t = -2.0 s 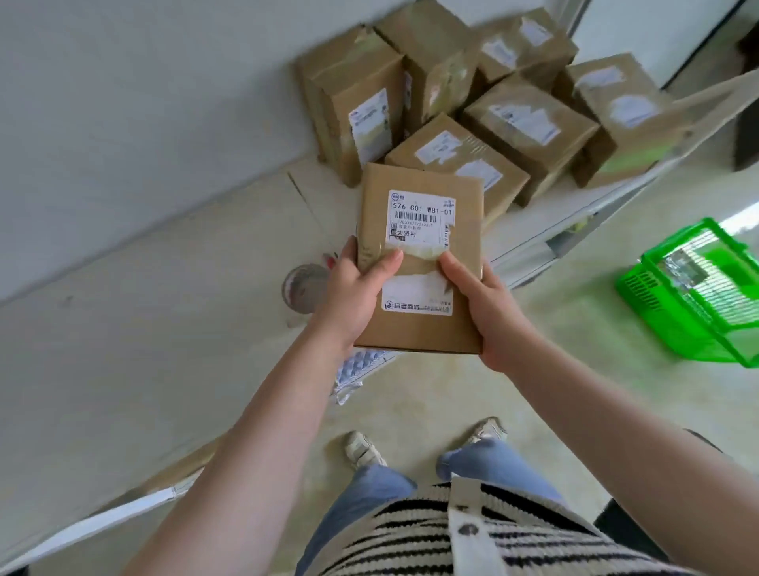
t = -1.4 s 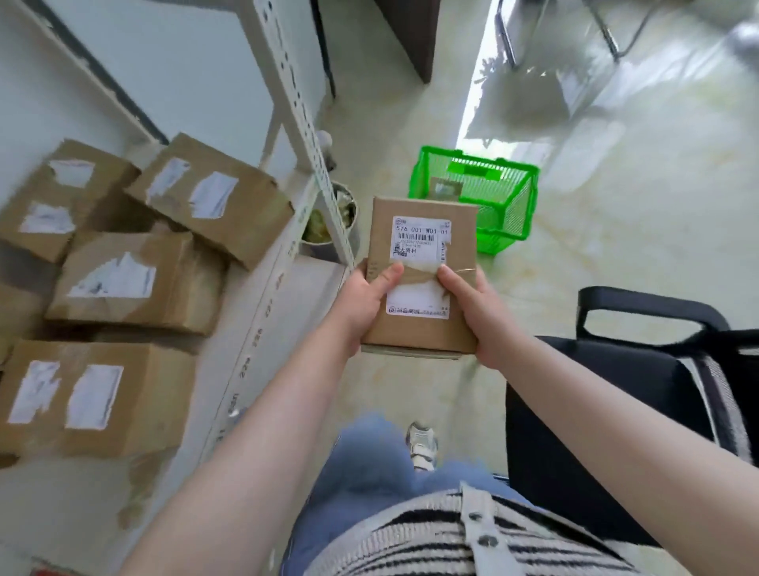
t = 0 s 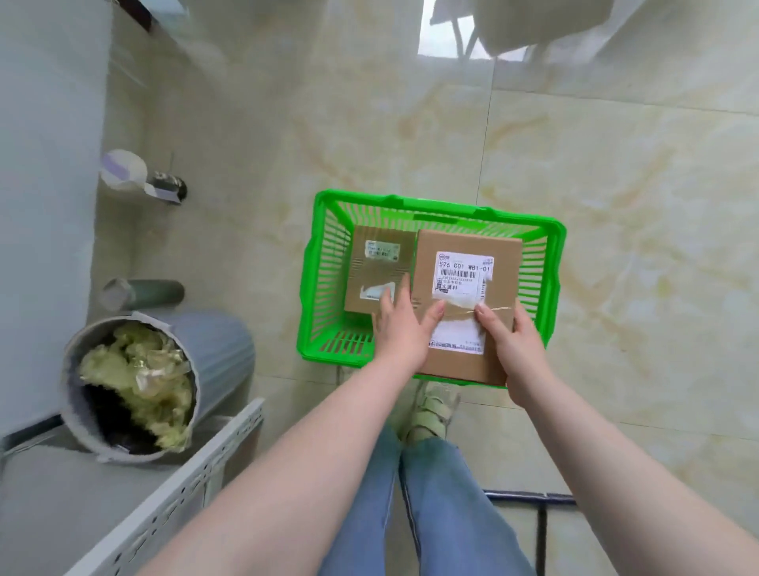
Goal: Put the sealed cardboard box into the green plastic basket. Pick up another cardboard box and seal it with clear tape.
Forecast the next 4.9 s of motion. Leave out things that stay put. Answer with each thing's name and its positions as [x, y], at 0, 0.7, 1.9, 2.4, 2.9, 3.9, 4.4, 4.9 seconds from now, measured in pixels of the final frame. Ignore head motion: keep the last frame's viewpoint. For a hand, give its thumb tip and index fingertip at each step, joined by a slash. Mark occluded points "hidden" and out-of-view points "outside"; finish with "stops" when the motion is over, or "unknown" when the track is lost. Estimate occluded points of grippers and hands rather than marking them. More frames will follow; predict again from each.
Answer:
sealed cardboard box with white barcode label: [466, 306] [443, 279] hidden hidden hidden hidden hidden hidden
left hand: [443, 299]/[403, 274] [423, 278]/[368, 260] outside unknown
right hand: [473, 307]/[489, 289] [447, 281]/[458, 273] unknown

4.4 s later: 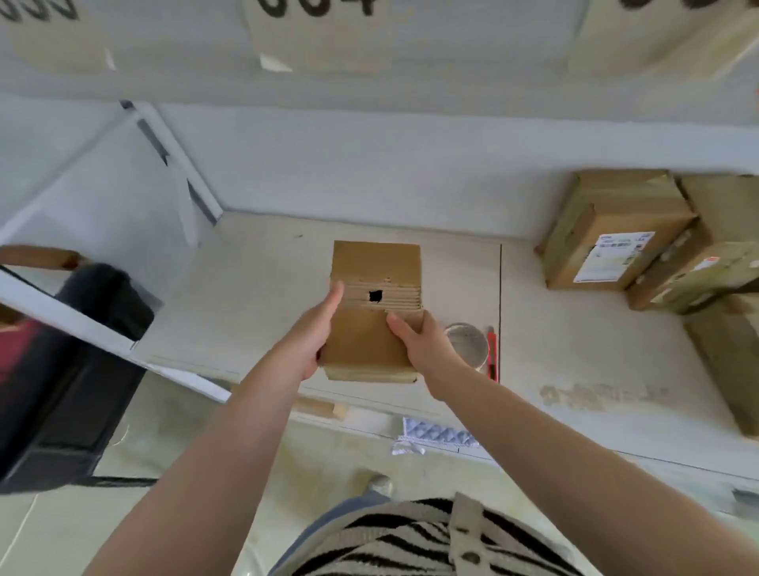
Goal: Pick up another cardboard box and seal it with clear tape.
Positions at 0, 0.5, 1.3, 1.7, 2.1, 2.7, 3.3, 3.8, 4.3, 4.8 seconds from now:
cardboard box with torn labels and small hole: [374, 309] [387, 328] [414, 322] stops
small clear tape roll: [465, 347] [460, 345] [441, 299] [430, 301] [463, 320] [446, 322] [447, 324] [446, 324] [445, 324] [504, 332]
left hand: [347, 282]/[357, 308] [370, 313]/[368, 318] [444, 290]/[432, 267] [406, 276]/[406, 282] [382, 277]/[376, 289] [381, 300]/[378, 311] [384, 295]/[381, 310] [384, 295]/[378, 317] stops
right hand: [389, 311]/[397, 313] [446, 359]/[445, 350] [462, 303]/[452, 302] [443, 294]/[439, 300] [438, 291]/[472, 309] [424, 282]/[443, 300] [424, 284]/[442, 302] [423, 281]/[441, 298] [426, 283]/[442, 301] [463, 307]/[496, 319]

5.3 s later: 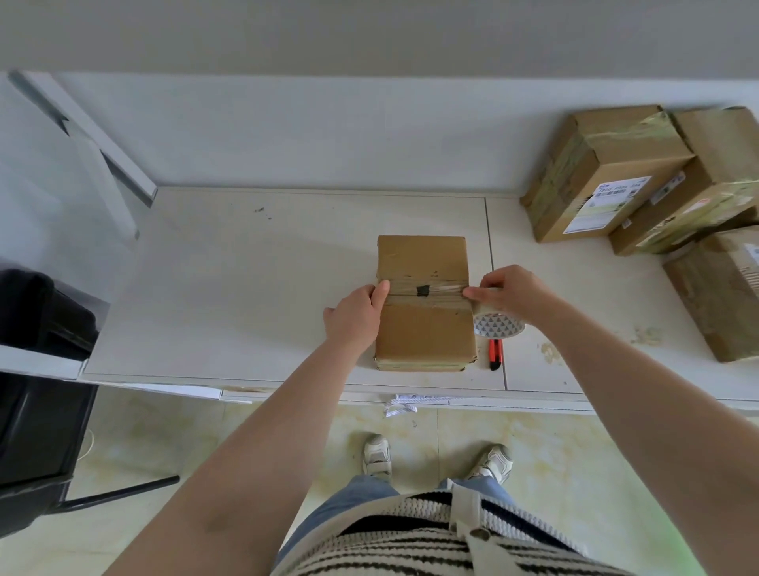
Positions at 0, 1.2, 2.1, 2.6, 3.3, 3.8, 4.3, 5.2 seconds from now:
cardboard box with torn labels and small hole: [425, 303] [417, 317] [381, 308] [377, 302] [371, 301] [372, 302] [346, 297] [386, 298]
small clear tape roll: [498, 316] [485, 332] [441, 308] [461, 298] [451, 298] [444, 316] [404, 300] [484, 284]
left hand: [381, 279]/[380, 307] [424, 287]/[411, 250] [412, 294]/[353, 237] [381, 279]/[360, 261] [358, 276]/[366, 278] [388, 275]/[345, 234] [371, 278]/[308, 237] [416, 293]/[368, 222]
right hand: [462, 290]/[478, 305] [449, 301]/[465, 316] [418, 278]/[432, 299] [428, 267]/[453, 289] [405, 279]/[438, 285] [408, 293]/[437, 306] [395, 272]/[416, 290] [453, 261]/[480, 276]

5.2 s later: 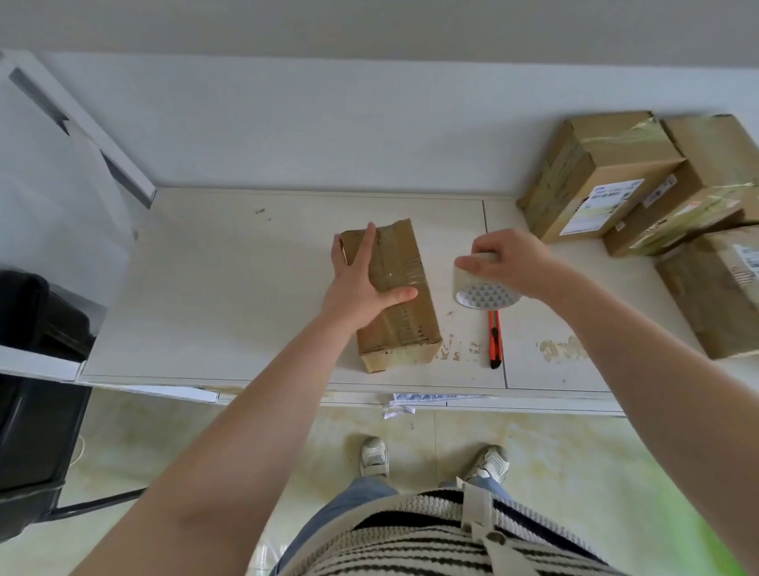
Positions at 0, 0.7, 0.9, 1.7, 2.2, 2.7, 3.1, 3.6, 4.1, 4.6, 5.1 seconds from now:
cardboard box with torn labels and small hole: [391, 296] [379, 291] [396, 286] [392, 297] [395, 298] [396, 298] [378, 290] [380, 292] [376, 289] [395, 298] [393, 300]
small clear tape roll: [486, 283] [470, 299] [472, 284] [444, 288] [465, 309] [467, 310] [435, 288] [480, 297] [452, 296] [409, 276] [460, 307]
left hand: [419, 292]/[371, 221] [427, 281]/[371, 229] [416, 275]/[372, 228] [360, 275]/[368, 294] [362, 280]/[344, 274] [410, 278]/[385, 241] [401, 272]/[360, 231] [417, 285]/[371, 233] [399, 277]/[359, 231] [380, 264]/[372, 264] [374, 275]/[368, 261]
right hand: [456, 260]/[482, 275] [453, 276]/[471, 294] [447, 263]/[471, 275] [393, 267]/[436, 277] [427, 291]/[454, 300] [426, 290]/[450, 302] [424, 257]/[434, 279] [435, 274]/[468, 284] [435, 281]/[449, 294] [382, 265]/[409, 267] [421, 285]/[453, 296]

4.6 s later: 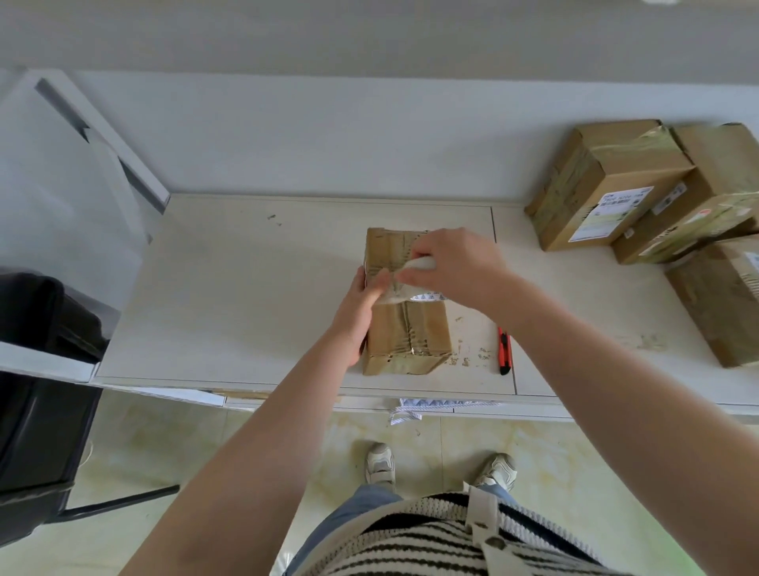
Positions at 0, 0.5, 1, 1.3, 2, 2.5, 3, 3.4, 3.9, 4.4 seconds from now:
small clear tape roll: [421, 281] [471, 312] stops
red utility knife: [504, 349] [504, 349] [504, 349] [504, 349] [508, 333] [499, 317] [490, 323] [475, 333] [518, 309] [550, 358]
left hand: [391, 270]/[382, 270] [384, 280]/[378, 266] [440, 283]/[405, 242] [444, 285]/[412, 239] [441, 287]/[412, 242] [429, 281]/[409, 242] stops
right hand: [394, 271]/[420, 272] [432, 290]/[463, 302] [451, 283]/[465, 306] [458, 285]/[479, 309] [495, 338]/[510, 320] [481, 302]/[476, 303] [471, 311]/[458, 321] [458, 312]/[446, 327] [509, 286]/[497, 299] [484, 293]/[478, 278]

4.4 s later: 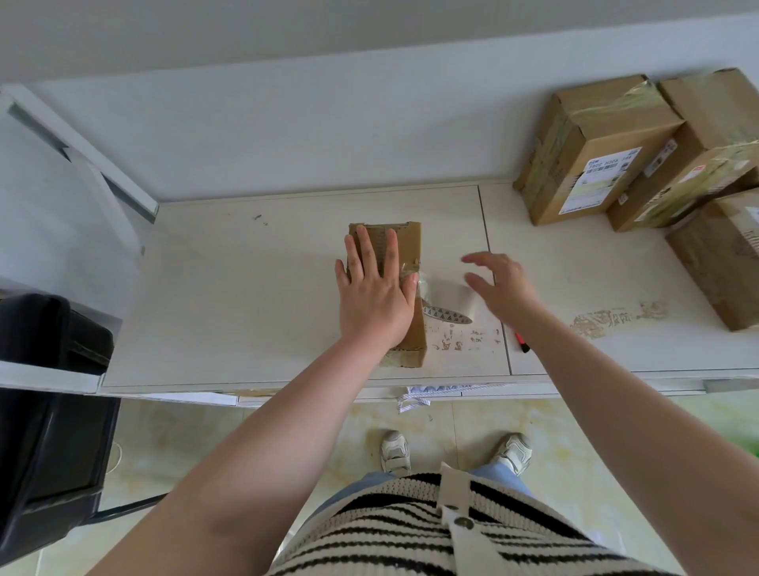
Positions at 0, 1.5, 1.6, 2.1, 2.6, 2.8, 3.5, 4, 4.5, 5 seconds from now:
small clear tape roll: [448, 302] [480, 310] [477, 307] [482, 300] [506, 293] [504, 283] [578, 306] stops
left hand: [410, 270]/[385, 231] [425, 276]/[389, 228] [423, 277]/[403, 234] [465, 277]/[452, 249] [513, 269]/[498, 265] [508, 284]/[497, 271] [598, 224]/[601, 213] unknown
right hand: [468, 275]/[463, 261] [477, 278]/[473, 278] [482, 280]/[472, 275] [481, 283]/[486, 258] [517, 273]/[529, 249] [517, 280]/[511, 268] [587, 225]/[581, 202] unknown

